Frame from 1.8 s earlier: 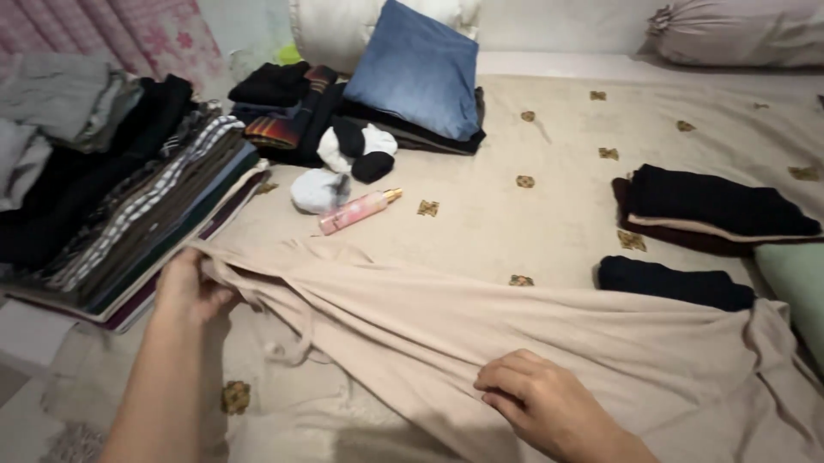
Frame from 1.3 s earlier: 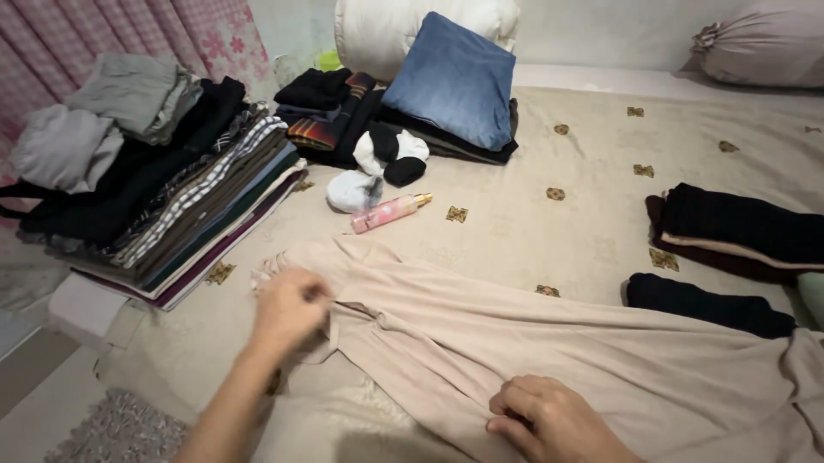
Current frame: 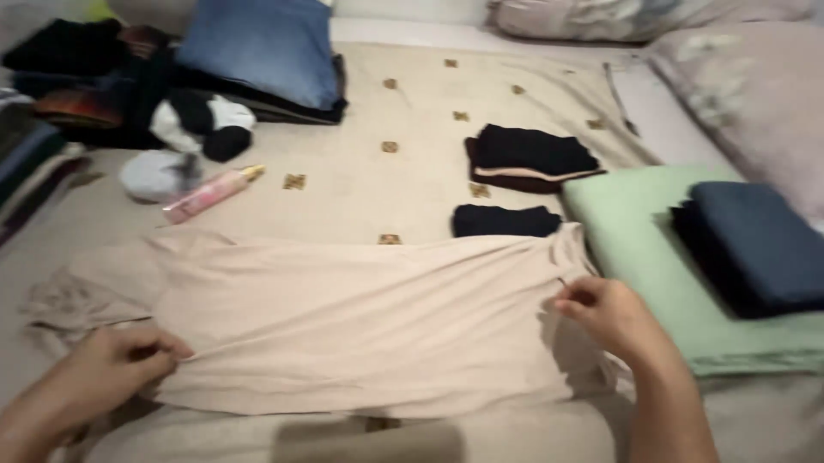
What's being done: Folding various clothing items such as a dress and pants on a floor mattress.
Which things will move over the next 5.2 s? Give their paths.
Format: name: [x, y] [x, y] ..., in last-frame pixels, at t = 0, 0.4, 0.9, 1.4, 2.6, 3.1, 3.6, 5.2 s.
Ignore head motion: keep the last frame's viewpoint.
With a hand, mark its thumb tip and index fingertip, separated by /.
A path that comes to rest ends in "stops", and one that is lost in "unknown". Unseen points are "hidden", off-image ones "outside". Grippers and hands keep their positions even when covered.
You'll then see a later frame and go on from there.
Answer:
beige dress: [354, 322] [347, 325] [340, 328] [321, 371] [331, 364] [342, 370] [342, 364] [369, 270]
left hand: [175, 361]/[179, 361] [166, 391]/[177, 367] [129, 376]/[142, 352] [122, 394]/[131, 374] [129, 397]/[141, 368] [132, 400]/[145, 370] [130, 400]/[140, 373] [41, 305]/[43, 290]
right hand: [556, 308]/[560, 305] [615, 372]/[620, 342] [665, 327]/[652, 315] [669, 411]/[668, 397] [687, 404]/[678, 404] [721, 418]/[703, 406] [704, 418]/[690, 394] unknown

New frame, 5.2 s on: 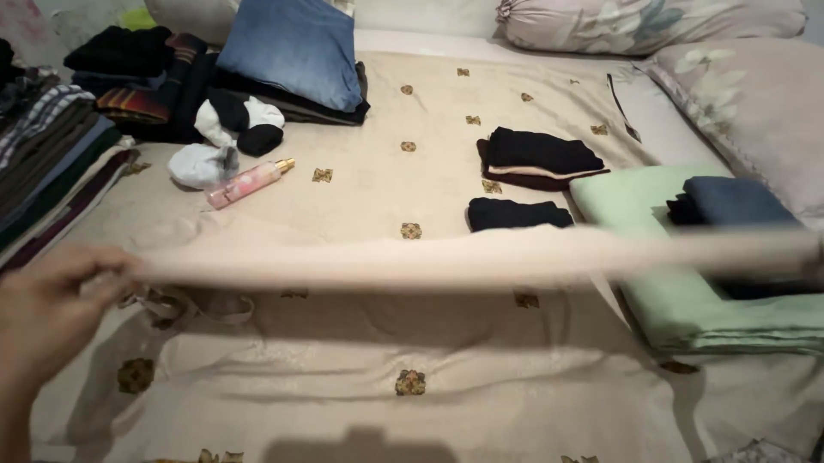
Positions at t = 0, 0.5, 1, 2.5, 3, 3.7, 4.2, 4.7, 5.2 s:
beige dress: [399, 261] [432, 302] [428, 197] [327, 297] stops
small folded black garment: [518, 215] [518, 215] [518, 215] [569, 211] [643, 140] [452, 282] [429, 281] [419, 288] [440, 289]
left hand: [132, 276]/[133, 264] [159, 237]/[159, 230] [122, 236]/[128, 224] [413, 306]/[401, 267] [413, 306]/[401, 269] [417, 279]/[411, 261] [396, 266]/[389, 261] [396, 277]/[385, 266] [422, 294]/[402, 237]

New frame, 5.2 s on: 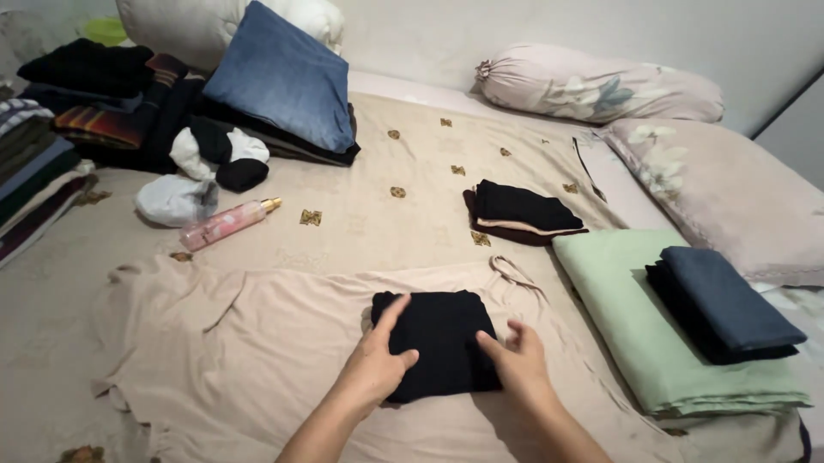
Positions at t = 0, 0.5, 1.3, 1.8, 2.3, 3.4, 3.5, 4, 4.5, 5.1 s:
beige dress: [315, 354] [315, 354] [315, 354] [315, 354] [315, 354] [417, 301] [394, 312] [369, 343] [403, 320] [390, 316]
small folded black garment: [438, 343] [424, 324] [513, 172] [521, 172] [505, 154] [483, 201] stops
stack of folded black, peach and maroon clothes: [521, 213] [521, 213] [521, 213] [517, 203] [505, 192] [480, 225] stops
left hand: [416, 346]/[394, 284] [411, 331]/[373, 285] [488, 168]/[471, 131] [506, 174]/[485, 183] [483, 169]/[451, 153] [370, 244]/[362, 242] [325, 270]/[316, 265] [173, 329]/[167, 302] [185, 248]/[149, 235] [98, 305]/[73, 307]
right hand: [485, 333]/[509, 326] [466, 314]/[442, 310] [549, 183]/[559, 168] [538, 179]/[558, 192] [528, 178]/[530, 173] [457, 263]/[465, 238] [464, 251]/[467, 242] [487, 268]/[489, 264] [543, 257]/[560, 251] [391, 403]/[383, 372]

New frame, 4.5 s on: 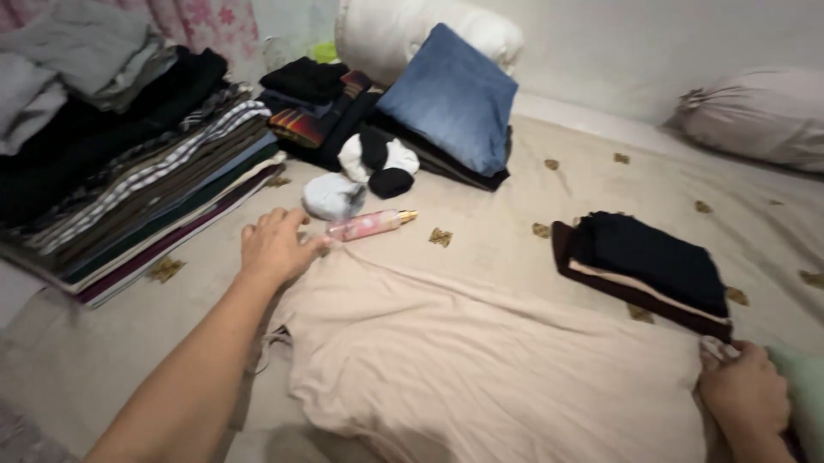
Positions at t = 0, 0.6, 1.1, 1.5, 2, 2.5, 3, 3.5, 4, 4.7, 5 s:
beige dress: [496, 379] [489, 360] [493, 362] [490, 363] [497, 362] [502, 366] [504, 365] [503, 359] [499, 363] [500, 369] [496, 363]
left hand: [323, 239]/[302, 222] [252, 270]/[239, 266] [242, 320]/[228, 296] [215, 281]/[211, 277] [296, 343]/[308, 324] [323, 320]/[305, 297] [251, 293]/[246, 287] [300, 285]/[284, 296] [199, 246]/[201, 248] [120, 267]/[98, 251] [247, 354]/[245, 330]
right hand: [721, 360]/[753, 360] [462, 462]/[462, 424] [472, 455]/[468, 422] outside/[466, 429] outside/[465, 428] outside/[465, 426] outside/[468, 428] outside/[463, 432] outside/[465, 436] outside/[471, 440] outside/[473, 431]

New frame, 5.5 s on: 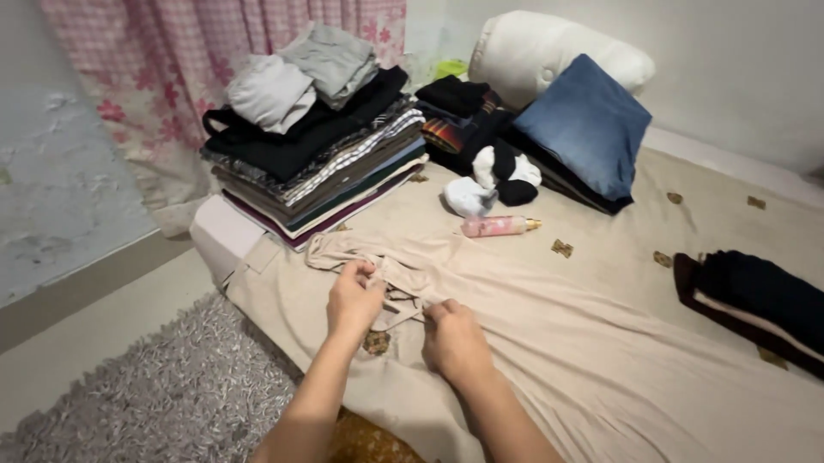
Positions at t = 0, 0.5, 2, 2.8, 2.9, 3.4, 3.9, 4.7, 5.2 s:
beige dress: [592, 373] [564, 363] [546, 347] [584, 341] [576, 344] [567, 347] [556, 343] stops
left hand: [380, 282]/[367, 271] [351, 298]/[347, 284] [373, 265]/[379, 261] [342, 250]/[337, 263] [348, 247]/[342, 268] [348, 256]/[336, 256] [373, 258]/[361, 255] [372, 277]/[369, 267] [353, 272]/[351, 267]
right hand: [428, 326]/[426, 309] [375, 315]/[378, 300] [352, 353]/[340, 343] [484, 306]/[499, 288] [441, 317]/[455, 288] [402, 311]/[407, 302] [370, 287]/[393, 274] [405, 281]/[406, 274] [427, 280]/[430, 272]

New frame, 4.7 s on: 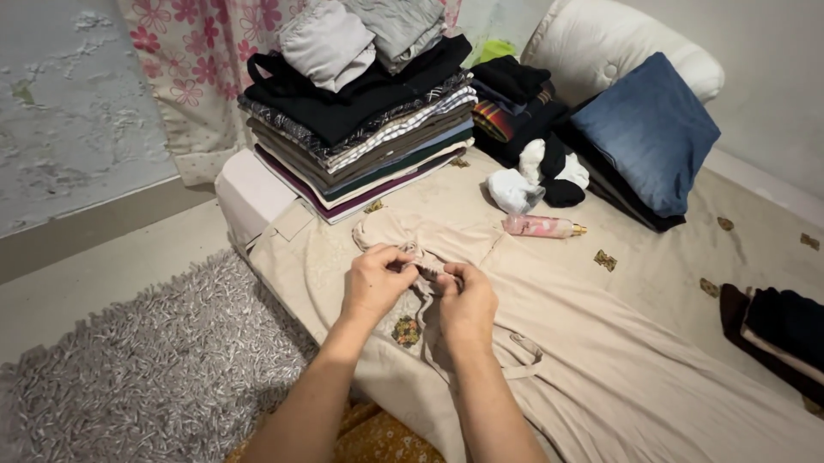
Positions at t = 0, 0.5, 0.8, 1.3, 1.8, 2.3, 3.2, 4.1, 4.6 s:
left hand: [413, 268]/[411, 257] [392, 260]/[390, 254] [393, 269]/[391, 261] [421, 277]/[411, 269] [424, 281]/[419, 269] [425, 290]/[424, 277] [430, 283]/[421, 260] [413, 270]/[410, 257] [400, 236]/[381, 233]
right hand: [447, 277]/[449, 270] [470, 280]/[475, 272] [485, 274]/[491, 268] [439, 277]/[433, 262] [436, 276]/[429, 263] [457, 265]/[456, 258] [442, 276]/[448, 258] [430, 282]/[432, 268] [407, 311]/[419, 287]

